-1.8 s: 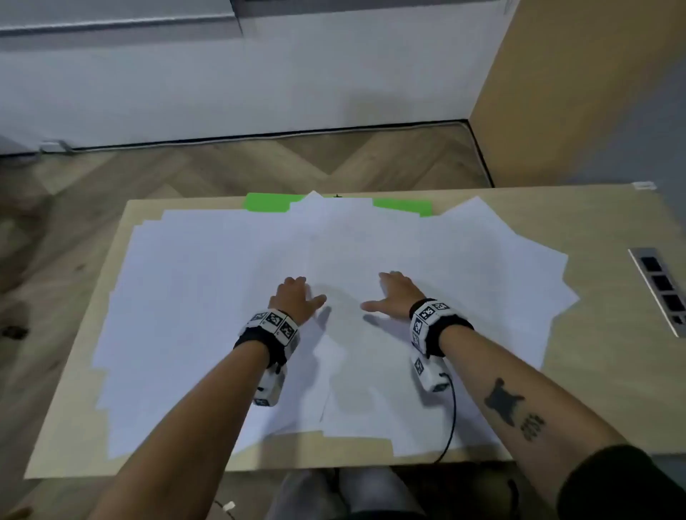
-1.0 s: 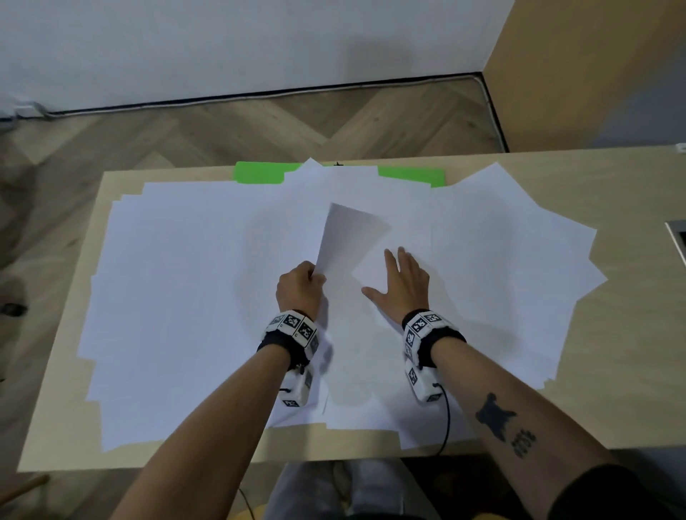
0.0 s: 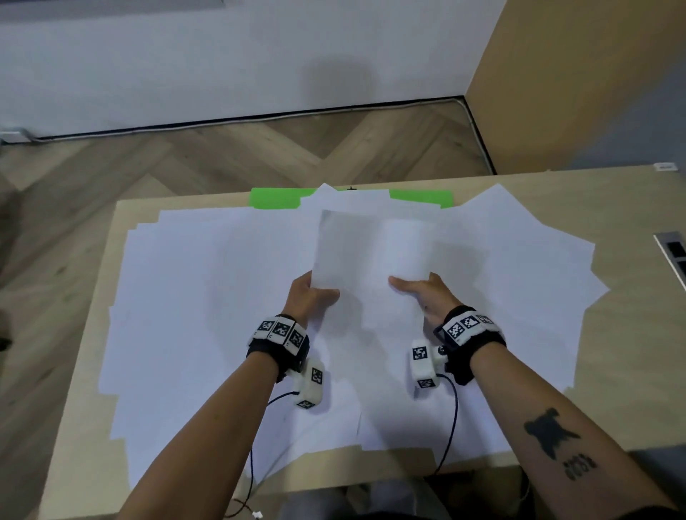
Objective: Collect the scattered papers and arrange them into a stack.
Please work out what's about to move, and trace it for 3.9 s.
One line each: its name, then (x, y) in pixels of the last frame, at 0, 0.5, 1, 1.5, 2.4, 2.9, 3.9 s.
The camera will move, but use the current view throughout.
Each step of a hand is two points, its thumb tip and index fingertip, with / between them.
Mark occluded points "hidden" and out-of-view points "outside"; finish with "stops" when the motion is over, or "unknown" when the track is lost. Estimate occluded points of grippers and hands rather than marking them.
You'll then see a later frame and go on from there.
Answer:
stack of white papers: (370, 292) (415, 317) (431, 320) (414, 322) (381, 340) (394, 317) (374, 307)
white paper sheet: hidden (352, 313) (375, 296) (339, 222) (343, 177) (359, 318) hidden
left hand: (336, 297)/(337, 284) (336, 291)/(325, 268) (366, 283)/(360, 284) (309, 207)/(307, 203) (285, 171)/(288, 160) (316, 279)/(319, 280) (258, 283)/(204, 280)
right hand: (392, 277)/(403, 263) (443, 295)/(460, 291) (453, 301)/(471, 297) (442, 299)/(446, 290) (408, 282)/(408, 284) (420, 250)/(396, 269) (390, 292)/(396, 276)

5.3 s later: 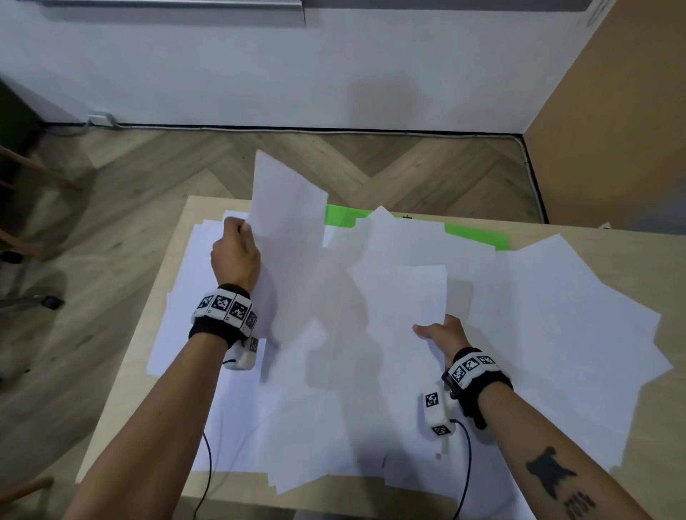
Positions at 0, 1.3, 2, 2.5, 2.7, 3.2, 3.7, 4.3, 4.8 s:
stack of white papers: (391, 348) (384, 345) (403, 348) (400, 347) (401, 346) (401, 347) (400, 347) (399, 344) (410, 377)
white paper sheet: hidden hidden hidden hidden hidden (325, 330) (334, 320) (331, 264) (378, 293)
left hand: (242, 227)/(243, 233) (327, 313)/(331, 315) (298, 300)/(276, 289) (314, 298)/(281, 289) (314, 298)/(284, 287) (311, 299)/(288, 286) (313, 299)/(304, 274) (301, 234)/(300, 233) (338, 237)/(332, 243)
right hand: (416, 327)/(426, 315) (404, 332)/(411, 320) (424, 333)/(439, 324) (425, 334)/(439, 324) (424, 336)/(436, 326) (424, 336)/(434, 326) (426, 335)/(436, 321) (421, 330)/(426, 320) (420, 326)/(442, 328)

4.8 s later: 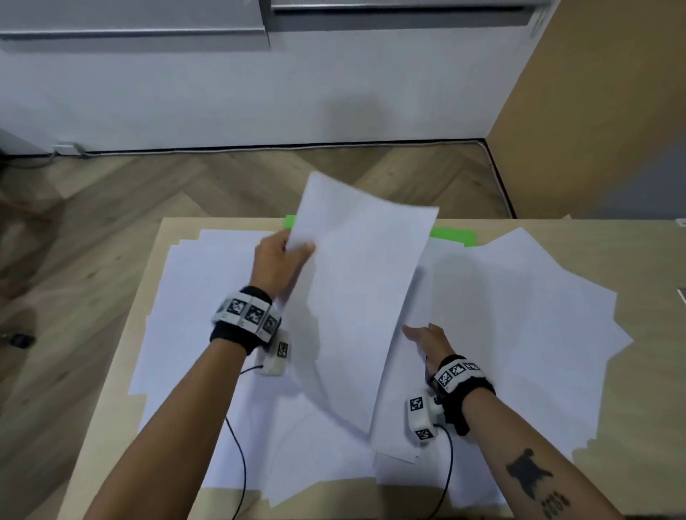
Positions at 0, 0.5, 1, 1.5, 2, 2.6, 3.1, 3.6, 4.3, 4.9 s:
stack of white papers: (394, 375) (375, 349) (391, 272) (397, 254) (386, 288) (431, 327) (428, 355) (431, 354) (456, 359) (440, 350)
white paper sheet: hidden hidden hidden hidden hidden hidden (376, 317) (377, 278) (404, 305) hidden
left hand: (311, 245)/(306, 252) (335, 316)/(338, 319) (348, 277)/(346, 256) (360, 267)/(354, 245) (361, 306)/(351, 279) (359, 292)/(359, 295) (362, 307)/(348, 293) (351, 262)/(345, 261) (371, 267)/(368, 264) (412, 324)/(404, 319)
right hand: (399, 325)/(421, 325) (388, 336)/(394, 324) (419, 269)/(418, 250) (421, 270)/(435, 251) (408, 308)/(415, 291) (458, 320)/(464, 309) (448, 344)/(466, 344) (448, 342)/(469, 342) (465, 318)/(472, 336) (450, 343)/(464, 343)

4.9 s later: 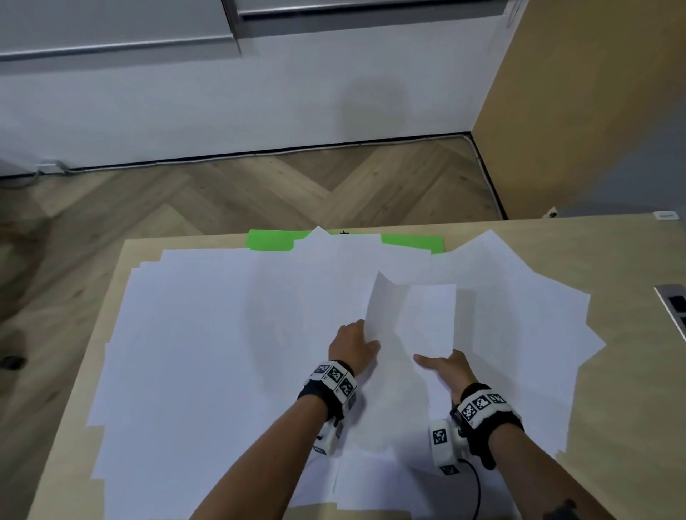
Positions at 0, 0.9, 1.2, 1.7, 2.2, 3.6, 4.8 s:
stack of white papers: (405, 365) (403, 366) (404, 366) (403, 367) (402, 365) (388, 375) (367, 328)
white paper sheet: hidden hidden hidden (311, 308) (311, 308) (295, 264) hidden
left hand: (374, 339)/(367, 333) (294, 303)/(274, 296) (299, 297)/(272, 293) (306, 282)/(278, 257) (306, 280)/(289, 262) (272, 253)/(272, 246) (330, 332)/(322, 310)
right hand: (415, 356)/(432, 354) (415, 356)/(431, 352) (412, 356)/(427, 352) (416, 359)/(426, 353) (414, 358)/(423, 352) (408, 364)/(415, 357) (395, 338)/(393, 314)

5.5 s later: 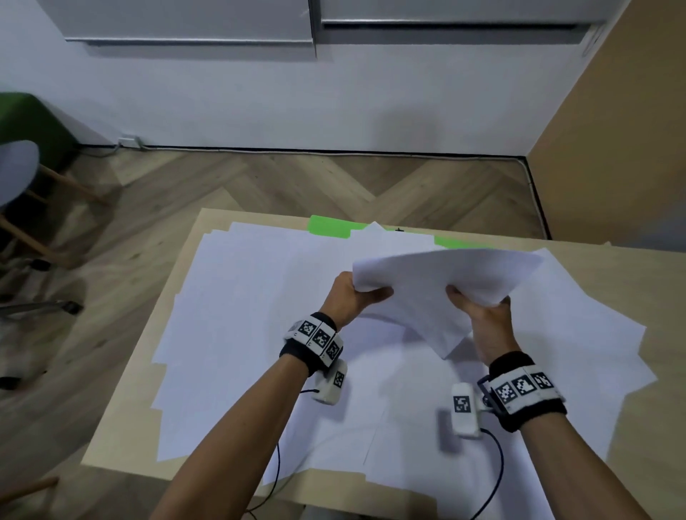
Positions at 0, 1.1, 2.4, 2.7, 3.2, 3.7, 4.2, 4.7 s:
stack of white papers: (439, 292) (394, 303) (549, 300) (547, 305) (521, 332) (491, 357) stops
white paper sheet: hidden hidden hidden hidden hidden hidden (460, 311) (445, 313)
left hand: (395, 289)/(384, 278) (368, 304)/(359, 314) (441, 400)/(428, 349) (437, 375)/(409, 325) (428, 317)/(420, 300) (450, 294)/(434, 280) (444, 287)/(438, 266) (442, 306)/(440, 303)
right hand: (446, 293)/(457, 277) (421, 311)/(424, 300) (562, 318)/(590, 320) (561, 324)/(580, 318) (538, 341)/(552, 344) (512, 367)/(518, 364) (512, 369)/(518, 369) (517, 367)/(525, 366)

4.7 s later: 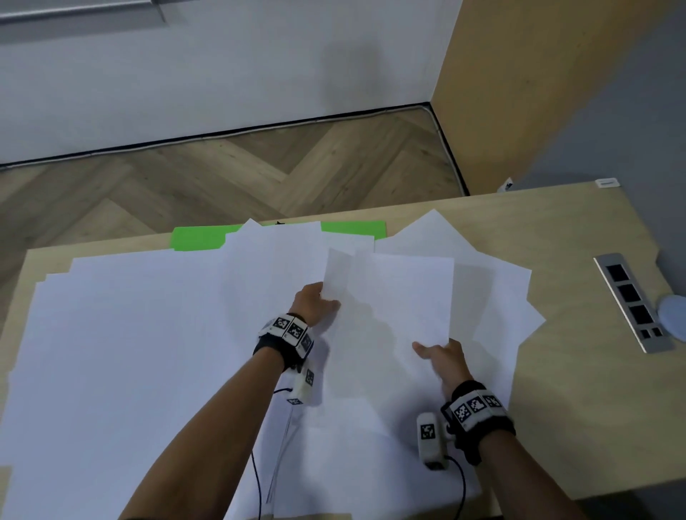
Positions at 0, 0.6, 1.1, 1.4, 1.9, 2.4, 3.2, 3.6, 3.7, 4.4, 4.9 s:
stack of white papers: (394, 341) (365, 344) (396, 350) (373, 350) (445, 314) (361, 335) (284, 378) (253, 382) (251, 381) (258, 377) (239, 422)
white paper sheet: (343, 306) (312, 180) (352, 349) hidden hidden hidden hidden hidden hidden hidden hidden
white paper sheet: hidden hidden hidden hidden hidden hidden (175, 406) (175, 406) (175, 406) (167, 395) (124, 292)
left hand: (334, 302)/(333, 298) (254, 170)/(257, 160) (311, 299)/(310, 303) (333, 315)/(330, 309) (301, 321)/(280, 301) (236, 347)/(203, 324) (158, 356)/(91, 358) (143, 360)/(98, 373) (144, 360)/(113, 374) (102, 374)/(106, 360) (44, 275)/(40, 250)
right hand: (417, 347)/(424, 344) (389, 344)/(394, 338) (431, 313)/(426, 321) (387, 354)/(395, 339) (458, 323)/(487, 317) (372, 332)/(392, 325) (305, 376)/(310, 353) (276, 378)/(278, 358) (276, 378)/(277, 358) (269, 374)/(293, 350) (276, 374)/(273, 366)

